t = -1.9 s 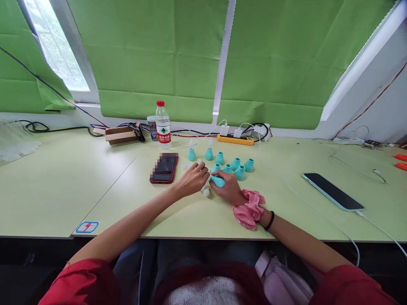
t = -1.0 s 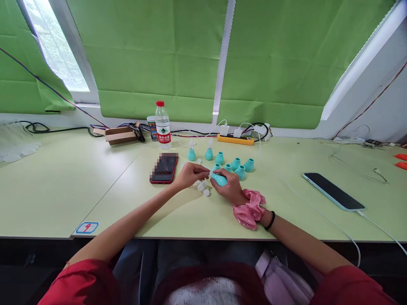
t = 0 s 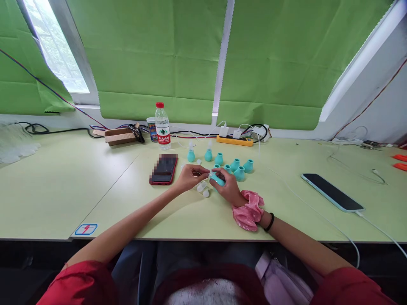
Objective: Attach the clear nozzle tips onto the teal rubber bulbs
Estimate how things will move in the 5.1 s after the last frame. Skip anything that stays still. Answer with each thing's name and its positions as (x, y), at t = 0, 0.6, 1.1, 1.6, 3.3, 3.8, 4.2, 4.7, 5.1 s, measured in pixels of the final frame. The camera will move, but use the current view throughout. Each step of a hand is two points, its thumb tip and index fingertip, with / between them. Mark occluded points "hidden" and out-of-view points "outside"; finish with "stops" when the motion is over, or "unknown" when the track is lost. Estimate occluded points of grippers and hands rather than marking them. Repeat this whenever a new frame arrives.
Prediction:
teal rubber bulb: (218, 180) (218, 180) (217, 182) (217, 185) (224, 195) (220, 198) (218, 195) (214, 187) (216, 187)
clear plastic nozzle: (211, 175) (212, 173) (212, 175) (212, 175) hidden (211, 183) (209, 183) (206, 176) (208, 178)
left hand: (209, 175)/(210, 173) (210, 175)/(211, 176) (209, 178)/(209, 180) (208, 175)/(208, 176) (225, 191)/(224, 189) (211, 185)/(214, 185) (205, 185)/(209, 185) (204, 182)/(204, 184) (204, 188)/(203, 192)
right hand: (211, 180)/(212, 172) (212, 179)/(213, 173) (211, 181)/(212, 175) (212, 181)/(212, 174) (216, 189)/(215, 180) (211, 193)/(210, 186) (211, 192)/(210, 183) (209, 181)/(207, 179) (211, 181)/(210, 177)

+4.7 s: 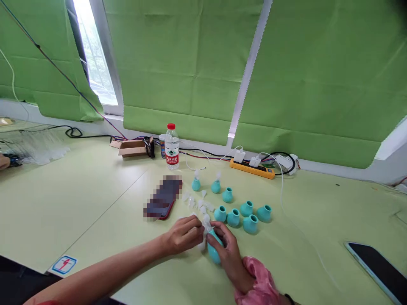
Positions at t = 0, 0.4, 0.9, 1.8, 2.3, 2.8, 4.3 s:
teal rubber bulb: (214, 246) (219, 246) (217, 239) (216, 249) (215, 248) (216, 245) (216, 256)
clear plastic nozzle: (207, 225) (210, 229) (210, 223) (202, 239) (203, 240) (204, 238) (196, 232)
left hand: (203, 234)/(203, 238) (203, 242)/(200, 246) (203, 225)/(203, 229) (208, 244)/(200, 243) (207, 246)/(201, 243) (207, 244)/(204, 238) (203, 234)/(198, 236)
right hand: (209, 235)/(209, 228) (212, 237)/(213, 226) (210, 233)/(210, 220) (205, 248)/(206, 240) (206, 246)/(207, 249) (208, 244)/(205, 245) (204, 253)/(209, 254)

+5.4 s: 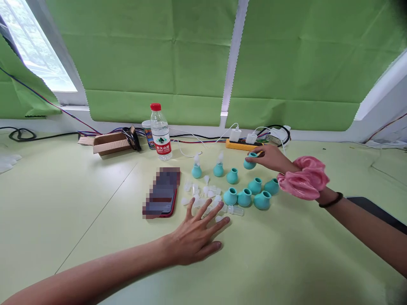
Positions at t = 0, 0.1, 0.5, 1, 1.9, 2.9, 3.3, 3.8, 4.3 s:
teal rubber bulb: (251, 161) (247, 167) (244, 172) stops
teal rubber bulb: (219, 170) (219, 170) (219, 170) (216, 170) (227, 246) (232, 237) (233, 238) (233, 241) (233, 236)
clear plastic nozzle: (221, 158) (221, 158) (221, 158) (216, 160) (226, 225) (228, 220) (227, 220) (227, 223) (230, 220)
left hand: (220, 246)/(231, 221) (219, 246)/(230, 220) (220, 247)/(228, 216) (222, 224)/(229, 210) (221, 224)/(220, 225) (225, 229)/(227, 224) (223, 227)/(225, 229) (221, 229)/(222, 233) (225, 227)/(228, 222)
right hand: (246, 159)/(248, 157) (243, 164)/(245, 163) (229, 168)/(229, 157) (215, 163)/(219, 161) (219, 236)/(215, 239) (224, 228)/(219, 222) (222, 230)/(217, 223) (222, 231)/(218, 229) (223, 231)/(220, 219)

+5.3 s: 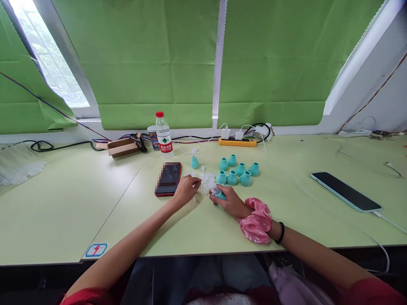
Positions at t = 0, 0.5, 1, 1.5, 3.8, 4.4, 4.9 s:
teal rubber bulb: (220, 196) (217, 203) (222, 196) (218, 202) hidden (215, 165) (215, 165)
teal rubber bulb: (195, 163) (195, 163) (195, 163) (195, 163) (195, 164) (214, 196) (219, 203)
clear plastic nozzle: (213, 191) (209, 198) (215, 191) (209, 198) hidden hidden hidden
clear plastic nozzle: (195, 153) (195, 153) (195, 153) (195, 153) (195, 155) (212, 182) (212, 192)
left hand: (200, 183)/(203, 183) (211, 182)/(203, 200) (205, 183)/(203, 180) (217, 194)/(205, 203) (214, 196)/(213, 182) (209, 190)/(212, 180) (204, 181)/(202, 199)
right hand: (211, 197)/(212, 199) (208, 205)/(211, 207) (216, 198)/(214, 192) (210, 203)/(214, 205) (193, 152)/(196, 155) (210, 191)/(213, 188) (211, 199)/(211, 199)

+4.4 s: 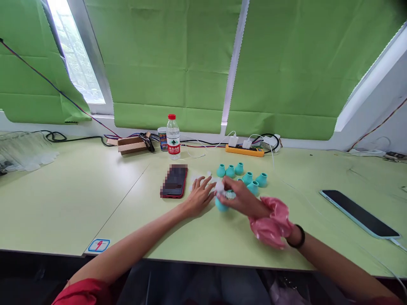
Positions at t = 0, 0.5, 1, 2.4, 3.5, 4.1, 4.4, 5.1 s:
teal rubber bulb: (221, 202) (225, 210) (228, 205) (229, 206) (227, 203) (230, 199) (230, 200) (223, 212)
clear plastic nozzle: (220, 188) (218, 198) (220, 197) (222, 197) (222, 196) (223, 192) (223, 194) (217, 206)
left hand: (215, 195)/(219, 186) (212, 186)/(208, 204) (213, 187)/(204, 194) (217, 198)/(221, 197) (218, 200)/(218, 200) (217, 193)/(218, 196) (213, 187)/(213, 189) (221, 199)/(214, 209)
right hand: (218, 197)/(221, 194) (217, 205)/(217, 205) (220, 203)/(218, 199) (222, 200)/(221, 206) (223, 202)/(220, 200) (223, 197)/(221, 196) (223, 198)/(221, 194) (213, 211)/(219, 213)

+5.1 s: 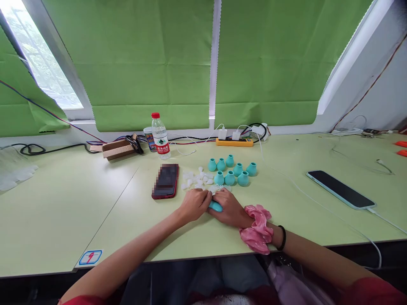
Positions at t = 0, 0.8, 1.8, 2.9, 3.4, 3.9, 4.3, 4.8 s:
teal rubber bulb: (216, 206) (232, 188) (253, 178) stops
clear plastic nozzle piece: hidden hidden hidden hidden (219, 201) (215, 196) (212, 190) (210, 191)
left hand: (212, 194)/(206, 205) (205, 185)/(203, 189) (212, 196)/(209, 177) (196, 185)/(203, 182) (191, 196)/(192, 198) (189, 195)/(193, 194) (193, 190)/(197, 191) (201, 192)/(205, 191)
right hand: (206, 207)/(212, 207) (226, 189)/(225, 184) (253, 170)/(258, 165) (208, 196)/(203, 189) (215, 201)/(208, 196) (213, 197)/(207, 192) (209, 193)/(205, 188) (209, 194)/(205, 188)

